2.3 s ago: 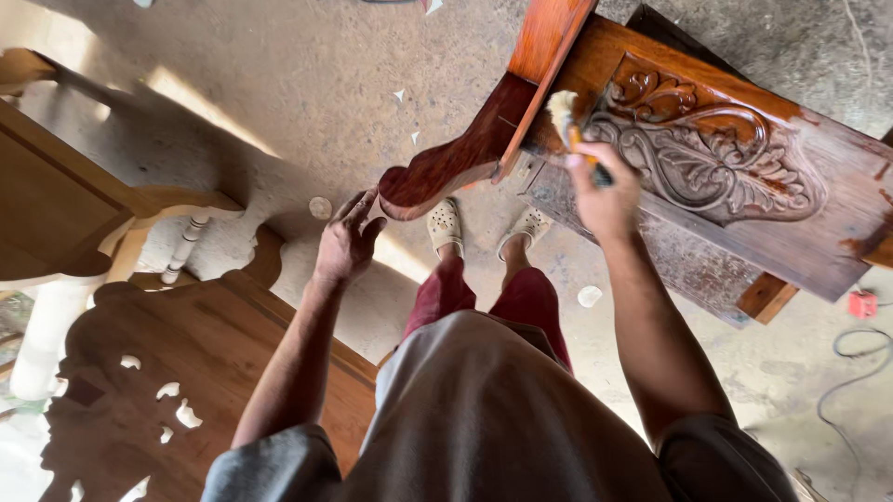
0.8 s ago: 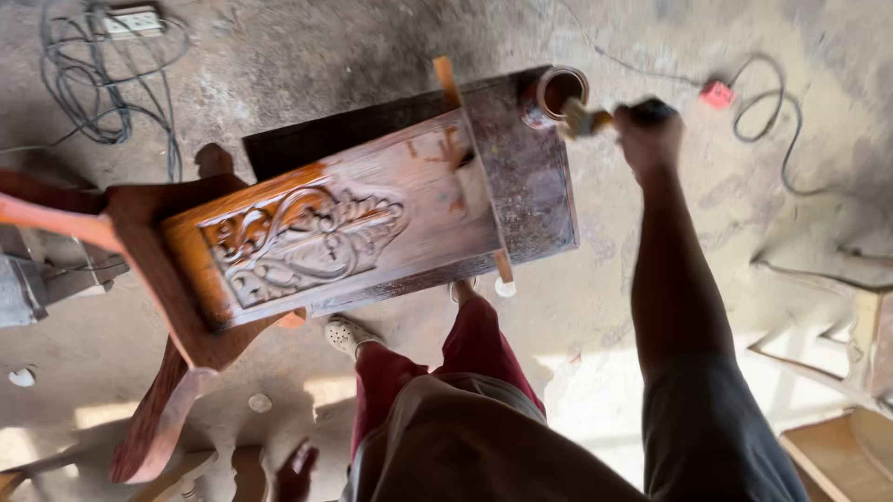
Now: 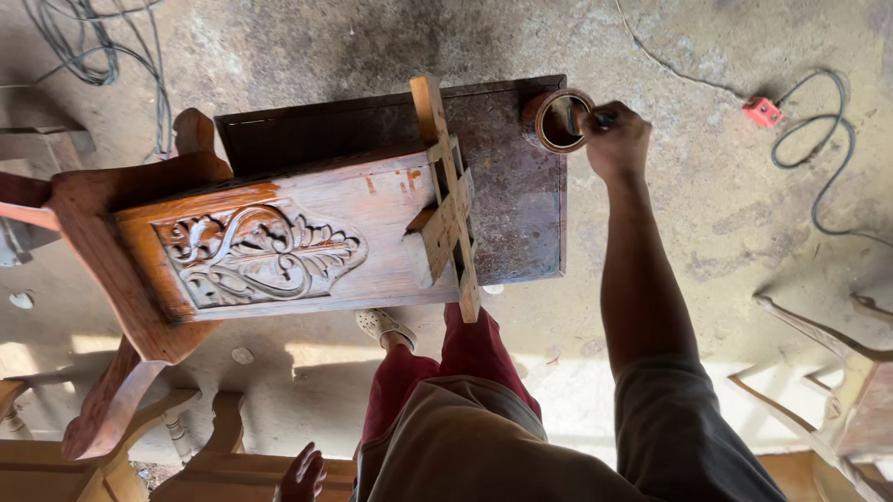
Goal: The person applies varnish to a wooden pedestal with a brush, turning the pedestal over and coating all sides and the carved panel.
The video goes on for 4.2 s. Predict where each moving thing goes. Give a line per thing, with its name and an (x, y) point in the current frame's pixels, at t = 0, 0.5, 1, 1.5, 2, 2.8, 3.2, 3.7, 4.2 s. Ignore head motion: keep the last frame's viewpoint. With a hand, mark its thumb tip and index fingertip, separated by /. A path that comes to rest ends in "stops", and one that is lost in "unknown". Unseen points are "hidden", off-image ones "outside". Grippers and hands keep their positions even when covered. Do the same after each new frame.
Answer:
paintbrush with orange and black handle: (586, 119) (597, 144) (465, 347) (300, 344) (360, 343) (347, 359) (354, 356) (335, 347) (311, 308)
left hand: (325, 446)/(317, 433) (309, 461)/(301, 441) (213, 449)/(204, 423) (120, 473)/(108, 448) (185, 404)/(179, 371) (211, 382)/(211, 356) (214, 401)/(218, 373) (233, 328)/(227, 300) (233, 328)/(232, 301)
right hand: (583, 115)/(591, 119) (627, 163)/(613, 163) (492, 373)/(497, 374) (300, 350)/(300, 350) (344, 344)/(350, 340) (345, 373)/(339, 365) (352, 382)/(344, 382) (325, 357)/(329, 344) (310, 319)/(317, 299)

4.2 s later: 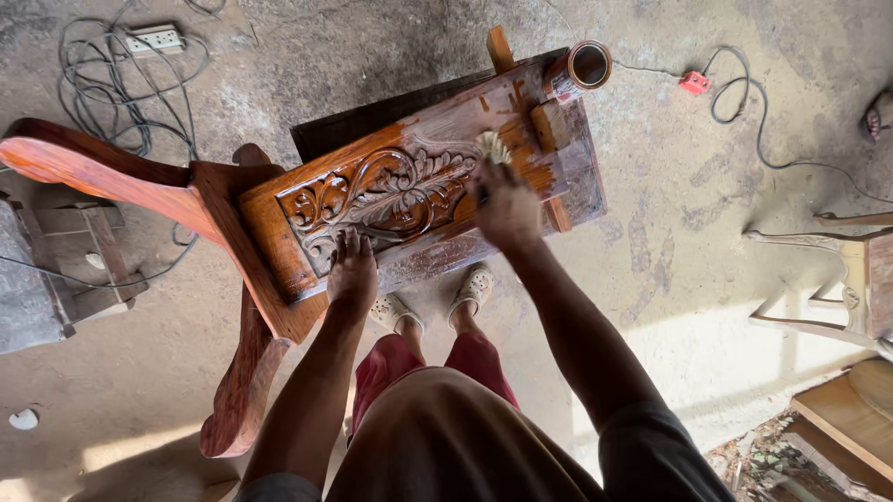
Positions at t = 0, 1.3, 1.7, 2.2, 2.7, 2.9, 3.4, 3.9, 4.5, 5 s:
paintbrush with orange and black handle: (488, 163) (501, 228) (536, 208) (380, 278) (402, 251) (321, 287) (306, 271) (263, 257) (298, 270) (390, 195)
left hand: (368, 258)/(363, 234) (376, 249)/(374, 229) (387, 312)/(376, 265) (353, 380)/(339, 349) (312, 397)/(299, 383) (315, 404)/(303, 393) (321, 441)/(318, 437) (313, 432)/(310, 425) (310, 428)/(308, 422) (300, 416)/(295, 409)
right hand: (488, 174)/(494, 154) (503, 244)/(501, 247) (525, 226)/(520, 225) (391, 285)/(389, 279) (409, 265)/(406, 256) (336, 296)/(335, 288) (322, 287)/(319, 280) (267, 269)/(269, 263) (312, 281)/(311, 275) (395, 201)/(401, 184)

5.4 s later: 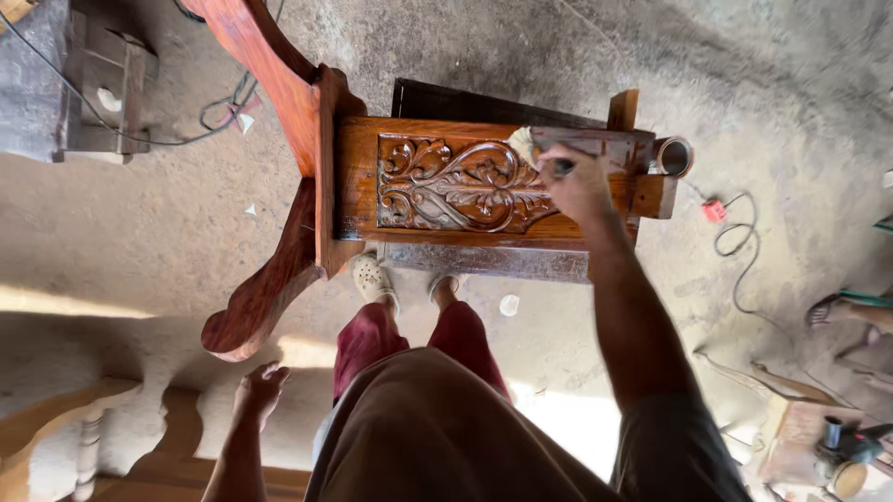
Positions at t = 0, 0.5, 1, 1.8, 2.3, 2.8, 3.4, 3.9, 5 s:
paintbrush with orange and black handle: (539, 155) (575, 186) (537, 217) (519, 191) (522, 207) (506, 185) (479, 157) (466, 168) (518, 143)
carved wooden pedestal: (458, 184) (458, 184) (458, 184) (458, 184) (445, 185) (439, 192) stops
left hand: (282, 359)/(272, 354) (331, 363)/(318, 357) (361, 350)/(344, 342) (401, 269)/(391, 243) (320, 198)/(311, 161) (295, 198)/(296, 156) stops
right hand: (559, 161)/(556, 159) (583, 195)/(572, 191) (574, 213)/(557, 220) (517, 212)/(519, 197) (520, 215)/(517, 222) (507, 195)/(504, 196) (473, 166)/(477, 168) (466, 170)/(468, 173) (515, 163)/(515, 155)

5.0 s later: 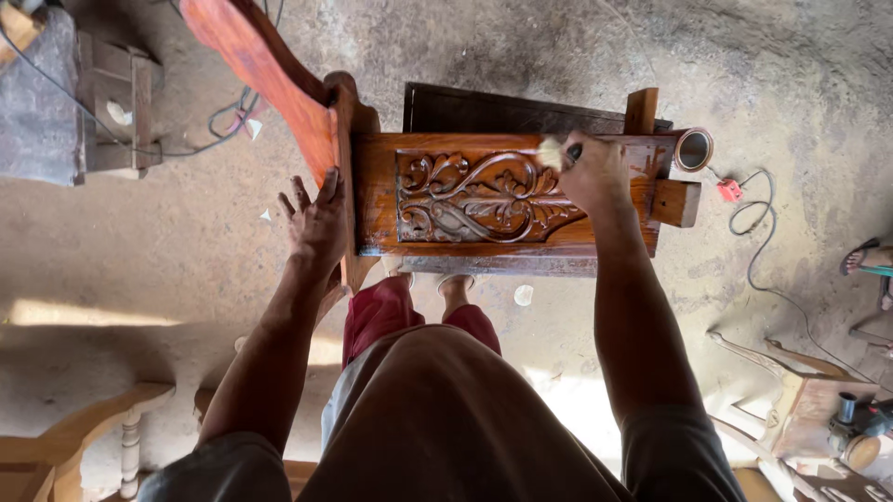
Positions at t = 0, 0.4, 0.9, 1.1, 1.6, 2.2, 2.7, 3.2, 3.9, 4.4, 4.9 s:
paintbrush with orange and black handle: (560, 153) (555, 153) (657, 146) (570, 150) (651, 126) (718, 148) (757, 172) (695, 145) (713, 158) (742, 180) (639, 250)
left hand: (337, 214)/(340, 176) (337, 213)/(342, 176) (336, 222)/(339, 172) (339, 228)/(339, 172) (344, 226)/(342, 166) (346, 242)/(341, 178) (434, 318)/(415, 289) (524, 366)/(496, 348) (536, 354)/(509, 337) (489, 350)/(464, 329) (367, 246)/(360, 209)
right hand: (557, 174)/(556, 165) (561, 151)/(569, 157) (636, 148)/(639, 151) (619, 132)/(622, 142) (653, 118)/(653, 123) (724, 149)/(728, 147) (763, 167)/(763, 174) (690, 144)/(693, 141) (727, 159)/(721, 158) (765, 192)/(753, 186) (655, 267)/(657, 264)

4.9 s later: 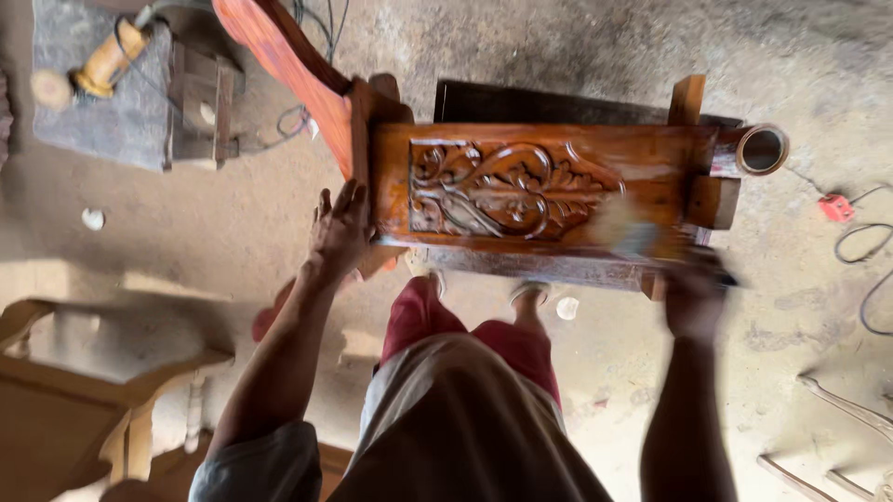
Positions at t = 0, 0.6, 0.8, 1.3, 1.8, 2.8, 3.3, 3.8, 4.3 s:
paintbrush with orange and black handle: (656, 245) (492, 224) (486, 213) (546, 197) (623, 156) (636, 136) (633, 193) (654, 243) (664, 250)
carved wooden pedestal: (495, 188) (486, 185) (484, 187) (487, 188) (482, 173) (483, 173) (484, 175) (477, 184) (485, 179)
left hand: (371, 223)/(365, 187) (347, 203)/(352, 158) (348, 215)/(359, 160) (351, 211)/(369, 160) (353, 229)/(365, 155) (354, 232)/(355, 149) (355, 230)/(362, 153) (377, 203)/(360, 164) (386, 316)/(365, 290)
right hand: (674, 265)/(676, 261) (487, 224)/(495, 223) (499, 212)/(502, 213) (547, 205)/(545, 205) (611, 162)/(628, 150) (625, 128)/(633, 129) (618, 209)/(629, 197) (635, 256)/(635, 240) (631, 272)/(639, 252)

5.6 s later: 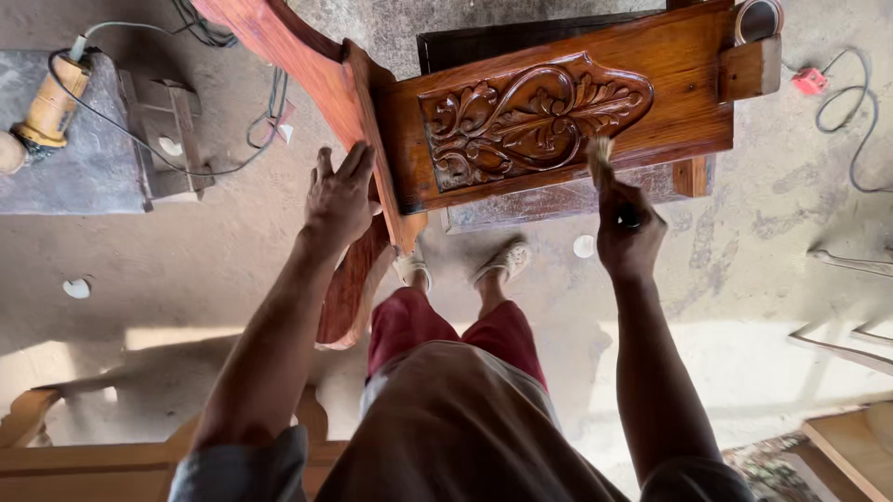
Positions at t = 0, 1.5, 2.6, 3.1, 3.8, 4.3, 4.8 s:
paintbrush with orange and black handle: (610, 181) (469, 132) (469, 159) (490, 165) (589, 140) (578, 99) (541, 113)
carved wooden pedestal: (513, 123) (486, 103) (479, 94) (488, 102) (493, 104) (486, 118) (486, 118)
left hand: (375, 204)/(367, 140) (375, 214)/(365, 156) (373, 204)/(365, 144) (372, 209)/(366, 149) (398, 235)/(396, 201) (438, 341)/(420, 328) (451, 358)/(435, 348)
right hand: (598, 188)/(595, 186) (472, 131)/(477, 133) (491, 165)/(491, 156) (503, 174)/(494, 162) (590, 161)/(590, 148) (583, 103)/(580, 96) (551, 114)/(550, 116)

